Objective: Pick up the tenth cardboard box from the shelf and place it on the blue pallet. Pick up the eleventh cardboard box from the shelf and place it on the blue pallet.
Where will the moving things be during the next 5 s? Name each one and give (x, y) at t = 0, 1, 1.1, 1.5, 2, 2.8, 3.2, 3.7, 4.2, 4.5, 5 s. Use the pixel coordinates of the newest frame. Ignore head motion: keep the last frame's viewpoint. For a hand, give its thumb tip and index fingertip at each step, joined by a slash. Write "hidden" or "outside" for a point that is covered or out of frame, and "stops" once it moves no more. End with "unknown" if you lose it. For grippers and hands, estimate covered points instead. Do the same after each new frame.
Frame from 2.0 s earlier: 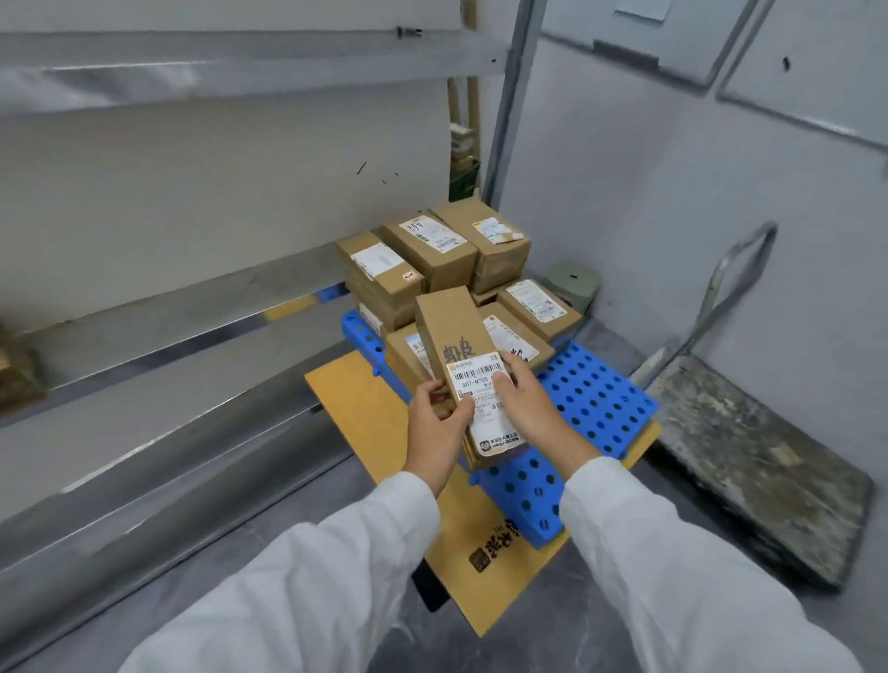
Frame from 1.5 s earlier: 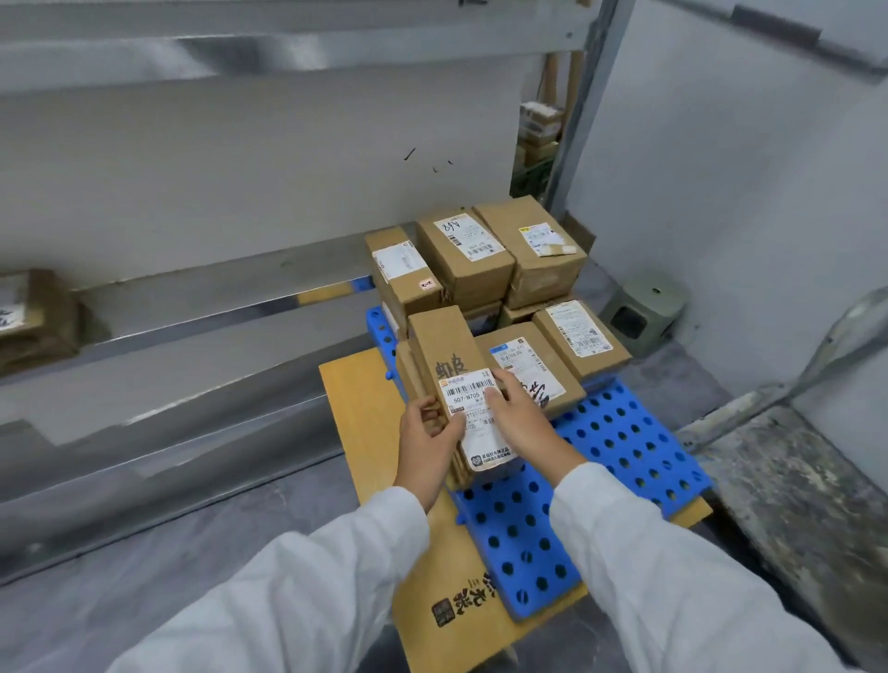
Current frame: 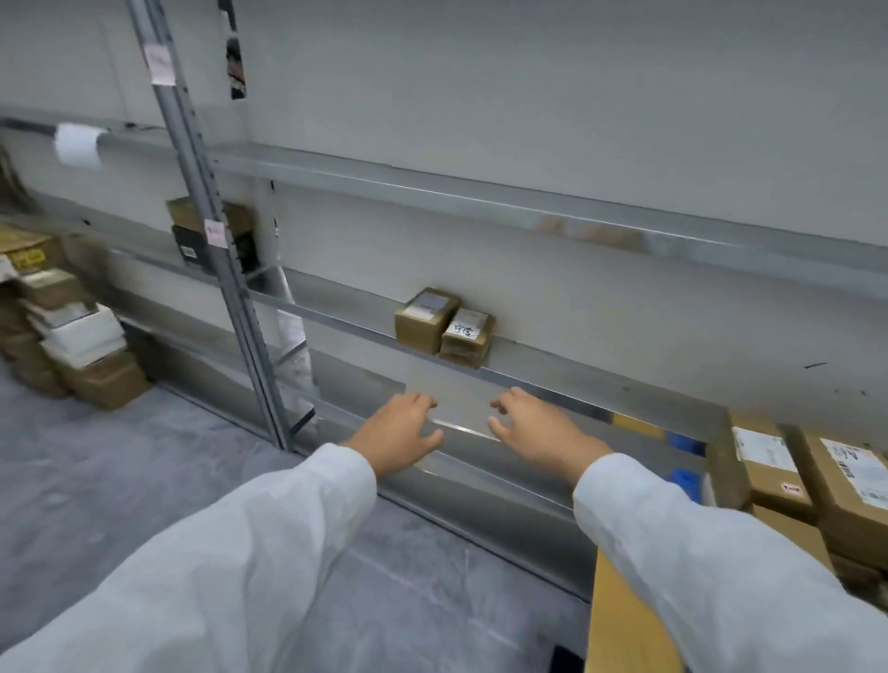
cardboard box with white and lavender label: (426, 318) (426, 318) (426, 318) (426, 314) (432, 326) (418, 324) (406, 315) (391, 313) (395, 339) (427, 396) (570, 576)
left hand: (443, 427)/(435, 399) (393, 322)/(395, 307) (401, 318)/(402, 306) (403, 300)/(403, 292) (408, 297)/(407, 291) (393, 295)/(398, 298) (381, 290)/(386, 294) (365, 295)/(369, 297) (366, 321)/(375, 320) (400, 374)/(413, 372) (535, 523)/(552, 517)
right hand: (491, 414)/(493, 400) (427, 323)/(433, 320) (429, 319)/(435, 315) (431, 307)/(439, 304) (429, 301)/(433, 305) (421, 301)/(430, 311) (413, 296)/(420, 304) (402, 297)/(411, 302) (406, 326)/(421, 327) (439, 383)/(456, 386) (615, 596)/(664, 616)

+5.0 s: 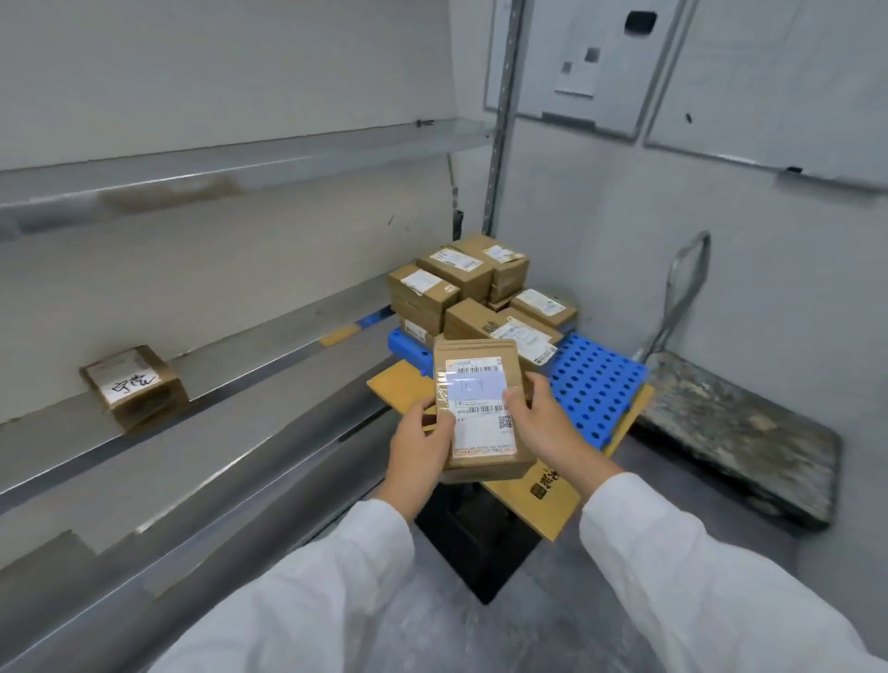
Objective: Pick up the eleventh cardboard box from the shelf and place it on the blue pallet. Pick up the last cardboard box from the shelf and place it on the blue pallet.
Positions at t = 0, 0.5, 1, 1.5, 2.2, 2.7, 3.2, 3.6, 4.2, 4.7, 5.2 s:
cardboard box with white and lavender label: (480, 408) (670, 383) (640, 329) (566, 290) (518, 317) (528, 306) (518, 305) stops
left hand: (449, 404)/(445, 394) (659, 379)/(646, 374) (630, 325)/(617, 321) (563, 286)/(545, 288) (521, 304)/(508, 313) (525, 288)/(505, 285) (480, 262)/(454, 256) (435, 342)/(401, 335) (292, 451)/(245, 448) (166, 414)/(125, 412) (149, 378)/(127, 378)
right hand: (508, 385)/(518, 372) (697, 365)/(687, 377) (659, 313)/(655, 318) (581, 270)/(574, 276) (528, 292)/(520, 298) (524, 270)/(514, 265) (496, 246)/(477, 239) (449, 320)/(429, 307) (312, 417)/(294, 402) (213, 392)/(206, 384) (188, 367)/(192, 359)

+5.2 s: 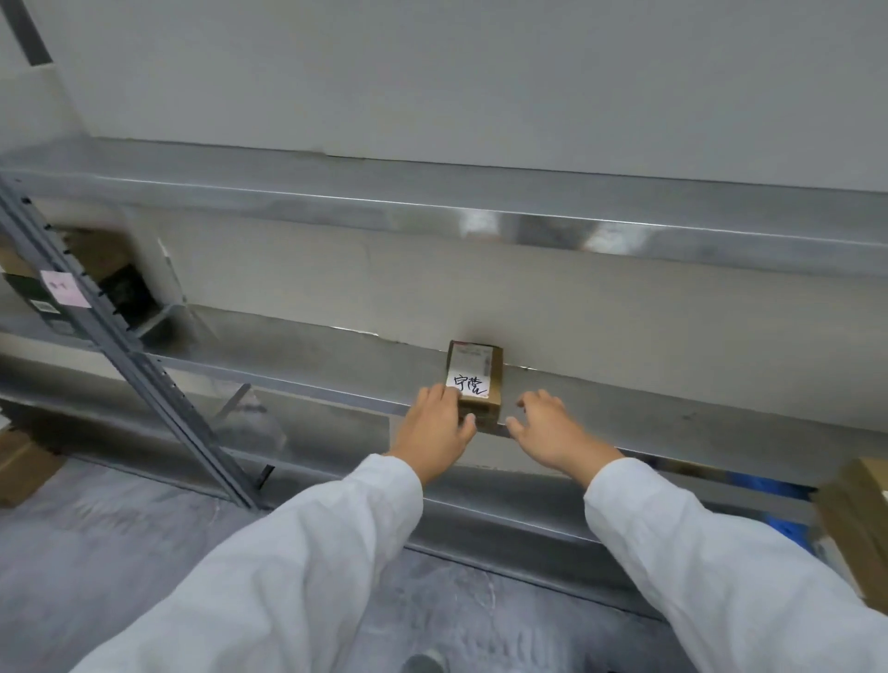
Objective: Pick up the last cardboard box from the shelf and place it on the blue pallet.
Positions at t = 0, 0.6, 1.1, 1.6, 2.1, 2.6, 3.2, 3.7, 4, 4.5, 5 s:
small cardboard box with bold black characters on its label: (473, 380) (475, 380) (474, 377) (470, 392) (458, 449) (571, 459) (653, 614) outside outside hidden hidden
left hand: (470, 410)/(459, 392) (454, 364)/(446, 358) (459, 369)/(452, 354) (453, 383)/(444, 371) (443, 452)/(427, 427) (554, 466)/(536, 427) (624, 616)/(616, 553) outside outside unknown
right hand: (507, 416)/(518, 404) (484, 366)/(502, 367) (482, 364)/(495, 368) (480, 380)/(491, 380) (474, 440)/(484, 427) (600, 459)/(607, 447) (695, 640)/(715, 619) outside unknown

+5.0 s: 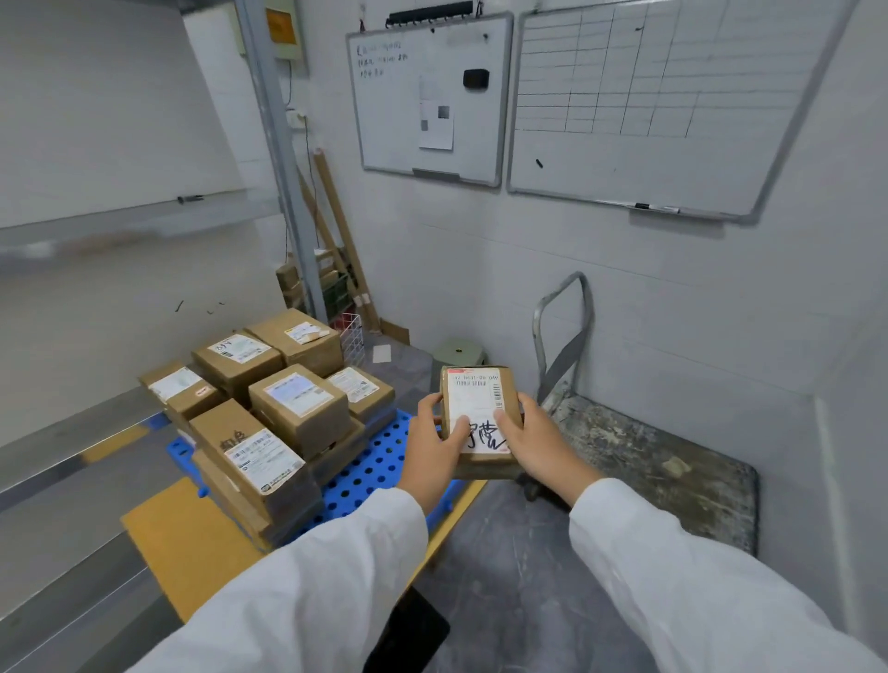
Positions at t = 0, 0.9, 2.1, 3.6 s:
small cardboard box with bold black characters on its label: (480, 418) (383, 346) (347, 372) (348, 375)
left hand: (463, 415)/(441, 389) (373, 344)/(356, 335) (235, 410)/(217, 416) (200, 379)/(185, 393)
right hand: (497, 407)/(504, 394) (391, 332)/(394, 325) (351, 347)/(352, 350) (297, 338)/(299, 328)

